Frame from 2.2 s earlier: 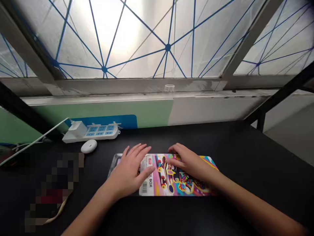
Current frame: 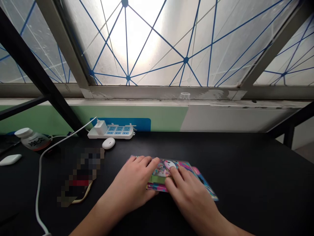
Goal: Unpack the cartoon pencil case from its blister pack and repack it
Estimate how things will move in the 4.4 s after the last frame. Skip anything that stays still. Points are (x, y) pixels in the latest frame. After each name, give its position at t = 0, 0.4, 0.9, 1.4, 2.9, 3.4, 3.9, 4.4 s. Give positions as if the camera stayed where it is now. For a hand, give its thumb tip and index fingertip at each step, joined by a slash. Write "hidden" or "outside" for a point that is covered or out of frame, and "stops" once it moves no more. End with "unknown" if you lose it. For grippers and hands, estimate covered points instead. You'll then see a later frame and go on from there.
colorful cartoon pencil case: (158, 170) (158, 165) (160, 167) (166, 169) hidden hidden hidden (152, 167)
printed cardboard backing card: (164, 186) (163, 179) (164, 183) (168, 158) (178, 170) (194, 190) (206, 192) (201, 174)
clear plastic blister tray: (159, 169) (160, 166) (161, 168) (166, 167) (130, 156) (128, 158) (141, 160) (154, 163)
left hand: (156, 183)/(160, 165) (157, 179)/(157, 154) (157, 179)/(158, 155) (157, 169)/(165, 151) (161, 175)/(150, 144) (160, 176)/(152, 146) unknown
right hand: (174, 182)/(167, 180) (170, 192)/(169, 183) (170, 176)/(167, 154) (171, 172)/(176, 150) (183, 180)/(172, 159) (157, 184)/(154, 156) (188, 166)/(180, 155) (175, 178)/(165, 157)

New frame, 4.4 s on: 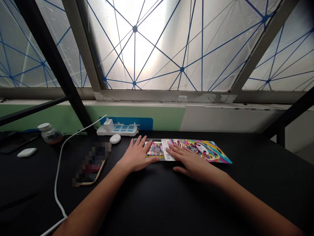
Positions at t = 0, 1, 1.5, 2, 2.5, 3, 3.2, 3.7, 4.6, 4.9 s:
colorful cartoon pencil case: (156, 149) (158, 146) (158, 146) (158, 146) (158, 146) (156, 146) (154, 147) (155, 157) (151, 154) (157, 154)
printed cardboard backing card: (194, 151) (237, 161) (172, 174) (164, 180) (164, 180) (164, 180) (164, 180) (164, 180) (164, 180) (164, 185)
clear plastic blister tray: (157, 147) (162, 148) (162, 148) (162, 148) (160, 147) (161, 141) stops
left hand: (159, 158)/(153, 141) (148, 148)/(145, 140) (150, 147)/(151, 142) (151, 148)/(153, 142) (152, 148)/(153, 142) (150, 148)/(152, 135) (147, 147)/(151, 138) (140, 163)/(146, 154) (134, 171)/(139, 164) (136, 173)/(140, 166)
right hand: (175, 167)/(166, 150) (209, 150)/(190, 135) (131, 206)/(130, 175) (158, 159)/(155, 156) (163, 153)/(160, 142) (161, 150)/(159, 141) (160, 149)/(156, 145) (164, 169)/(152, 156) (175, 162)/(175, 144) (173, 186)/(173, 159)

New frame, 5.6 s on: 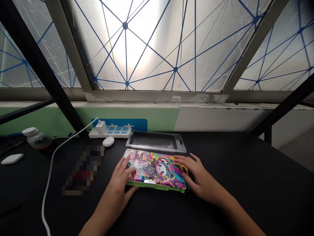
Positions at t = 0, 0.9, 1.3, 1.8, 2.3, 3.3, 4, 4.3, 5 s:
colorful cartoon pencil case: (155, 170) (156, 172) (155, 170) (156, 169) (150, 168) (152, 166) (157, 174) (156, 169) (154, 138)
printed cardboard backing card: (156, 156) (155, 182) stops
left hand: (134, 182)/(136, 171) (135, 185)/(126, 150) (134, 168)/(130, 160) (136, 173)/(132, 157) (135, 177)/(124, 149) (136, 176)/(129, 150) (134, 174)/(133, 158) (123, 162)/(129, 154) (142, 145)/(131, 132)
right hand: (183, 172)/(174, 160) (179, 150)/(179, 159) (176, 176)/(176, 159) (178, 162)/(178, 158) (153, 158)/(155, 158) (155, 154)/(154, 152) (185, 207)/(180, 159) (184, 172)/(182, 158) (174, 145)/(175, 135)

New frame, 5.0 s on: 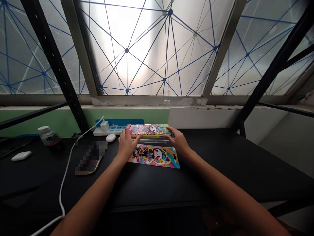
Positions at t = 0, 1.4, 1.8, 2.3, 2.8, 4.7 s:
colorful cartoon pencil case: (150, 130) (149, 140) (146, 142) (146, 145) (148, 148) hidden
printed cardboard backing card: (152, 156) (152, 160) (155, 161) (173, 146) (183, 148) hidden
clear plastic blister tray: (150, 140) (151, 140) (148, 142) (146, 143) (149, 147) (132, 140)
left hand: (140, 135)/(131, 126) (143, 142)/(141, 132) (140, 140)/(141, 139) (143, 145)/(142, 139) (144, 147)/(143, 143) (148, 136)/(148, 132)
right hand: (165, 135)/(166, 128) (147, 163)/(153, 156) (153, 154)/(159, 152) (170, 138)/(171, 139) (170, 141)/(173, 144) unknown

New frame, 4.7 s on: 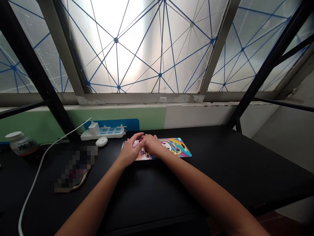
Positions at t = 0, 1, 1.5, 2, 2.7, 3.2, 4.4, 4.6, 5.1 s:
colorful cartoon pencil case: hidden hidden (139, 149) (142, 150) (143, 143) hidden (144, 138) (143, 139) (138, 143)
printed cardboard backing card: hidden (148, 147) (145, 156) (145, 161) (144, 138) (145, 142) (175, 145) (176, 149) (177, 153)
clear plastic blister tray: (125, 145) (126, 143) (141, 150) (143, 152) (144, 144) hidden (136, 138) (136, 138) (132, 142)
left hand: (144, 138)/(144, 134) (134, 140)/(131, 137) (132, 137)/(132, 143) (138, 146)/(135, 144) (138, 145)/(134, 135) (140, 147)/(133, 135) (149, 142)/(146, 135) (146, 148)/(144, 138) (140, 154)/(139, 143)

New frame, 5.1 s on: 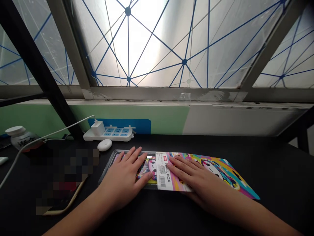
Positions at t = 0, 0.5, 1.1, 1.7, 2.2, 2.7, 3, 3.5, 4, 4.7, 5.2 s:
colorful cartoon pencil case: (149, 167) (155, 165) (155, 165) (155, 165) (154, 164) (156, 163) (152, 166) outside outside outside outside
printed cardboard backing card: (202, 174) (235, 160) (168, 199) (165, 204) stops
clear plastic blister tray: (140, 167) (155, 165) stops
left hand: (151, 173)/(149, 154) (147, 163)/(142, 148) (149, 163)/(151, 154) (147, 165)/(145, 151) (147, 163)/(145, 149) (148, 164)/(146, 149) (142, 162)/(140, 144) (125, 213)/(146, 207) outside/(131, 190) (129, 231)/(127, 187) (130, 221)/(133, 202)
right hand: (189, 185)/(168, 165) (224, 163)/(195, 147) outside/(132, 203) (164, 168)/(168, 172) (172, 159)/(174, 154) (169, 163)/(174, 152) (172, 166)/(176, 152) (227, 221)/(211, 210) outside/(198, 202) (221, 217)/(207, 189) (216, 202)/(204, 193)

